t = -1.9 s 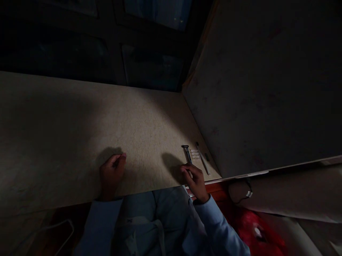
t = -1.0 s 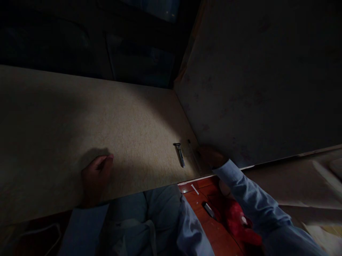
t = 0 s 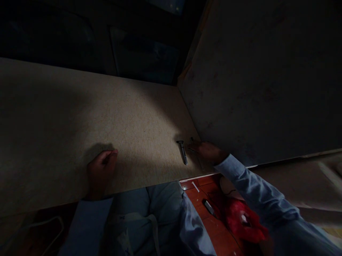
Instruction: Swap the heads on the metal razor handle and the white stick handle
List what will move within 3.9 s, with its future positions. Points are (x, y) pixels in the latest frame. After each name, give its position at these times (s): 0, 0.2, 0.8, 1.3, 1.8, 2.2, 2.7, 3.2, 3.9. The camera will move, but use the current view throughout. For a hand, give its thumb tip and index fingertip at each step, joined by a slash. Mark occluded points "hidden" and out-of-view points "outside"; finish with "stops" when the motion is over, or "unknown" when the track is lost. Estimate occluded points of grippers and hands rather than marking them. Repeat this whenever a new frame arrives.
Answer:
right hand: (196, 150)/(187, 148) (196, 150)/(187, 149) (196, 150)/(189, 148) (195, 154)/(189, 151) (196, 153)/(188, 149) (194, 154)/(187, 151) (193, 153)/(187, 152) (195, 151)/(191, 144) (193, 150)/(194, 148)

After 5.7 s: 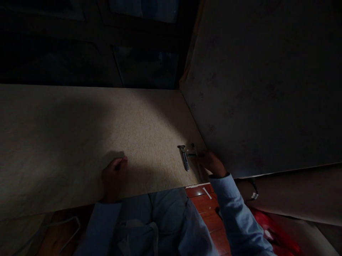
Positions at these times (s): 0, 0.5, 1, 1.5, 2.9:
metal razor handle: (184, 158) (184, 156) (142, 156) (70, 172) (56, 175)
white stick handle with dark tip: (198, 159) (201, 157) (171, 163) (104, 168) (80, 181)
dark green razor cartridge: (192, 155) (194, 152) (166, 157) (99, 165) (76, 172)
black and silver razor head: (181, 146) (181, 147) (142, 147) (73, 161) (61, 162)
left hand: (127, 159)/(128, 163) (187, 156)/(181, 157) (143, 161)/(141, 162) (70, 176)/(71, 181) (52, 178)/(57, 173)
right hand: (192, 158)/(200, 163) (196, 154)/(202, 161) (170, 160)/(171, 162) (103, 168)/(111, 166) (103, 172)/(104, 177)

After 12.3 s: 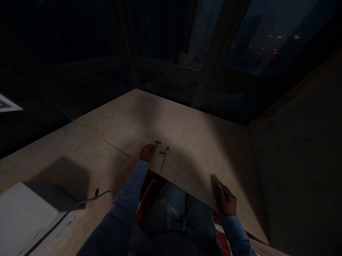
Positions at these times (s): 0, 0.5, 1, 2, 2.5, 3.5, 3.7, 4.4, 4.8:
metal razor handle: (154, 147) (154, 148) (152, 147) (201, 170) (206, 167) (205, 167) (202, 165) (203, 168) (206, 171)
black and silver razor head: (158, 142) (157, 142) (156, 141) (204, 159) (208, 156) (210, 159) (207, 158) (211, 163) (214, 168)
left hand: (154, 148)/(154, 147) (154, 149)/(154, 147) (152, 150)/(152, 148) (199, 170)/(197, 162) (200, 167)/(200, 160) (201, 166)/(200, 161) (200, 165)/(200, 162) (204, 168)/(201, 169) (205, 171)/(204, 172)
right hand: (218, 186)/(215, 186) (219, 185)/(216, 188) (220, 185)/(217, 190) (219, 183)/(214, 186) (219, 184)/(213, 188) (216, 181)/(211, 184) (214, 181)/(211, 185) (215, 178)/(213, 178) (208, 176)/(211, 168)

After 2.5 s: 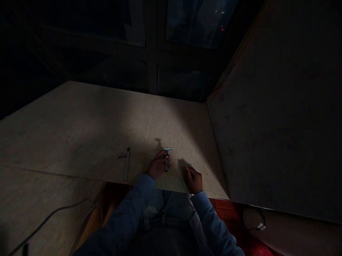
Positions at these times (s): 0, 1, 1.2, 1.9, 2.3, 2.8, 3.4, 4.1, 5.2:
metal razor handle: (166, 161) (166, 162) (165, 162) (167, 167) (168, 169) (168, 172) (168, 172) (168, 175) (168, 169)
black and silver razor head: (167, 149) (171, 152) (169, 152) (174, 158) (175, 162) (175, 167) (175, 168) (177, 172) (189, 169)
left hand: (166, 160)/(166, 152) (166, 158)/(166, 153) (165, 157)/(166, 155) (169, 160)/(167, 161) (170, 163)/(171, 163) (169, 166)/(172, 168) (170, 167)/(169, 168) (172, 170)/(171, 171) (171, 163)/(171, 162)
right hand: (187, 169)/(183, 173) (183, 167)/(181, 171) (182, 167)/(181, 171) (181, 166)/(180, 165) (173, 168)/(175, 158) (171, 174)/(173, 162) (172, 174)/(173, 163) (176, 178)/(175, 166) (188, 169)/(191, 162)

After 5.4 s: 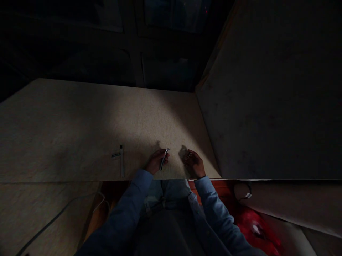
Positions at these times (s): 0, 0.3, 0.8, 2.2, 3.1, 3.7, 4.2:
metal razor handle: (164, 159) (164, 159) (167, 158) (185, 153) stops
black and silver razor head: (188, 155) (201, 153) (202, 154) (185, 163) (154, 179) (139, 176) hidden
left hand: (166, 154)/(167, 152) (166, 155)/(166, 151) (172, 153)/(170, 150) (177, 165)/(176, 156) (147, 180)/(154, 176) (135, 171)/(143, 175) (138, 173)/(144, 177)
right hand: (186, 158)/(188, 151) (196, 159)/(198, 152) (200, 161)/(202, 154) (184, 165)/(186, 156) (150, 180)/(149, 171) (133, 156)/(135, 157) unknown

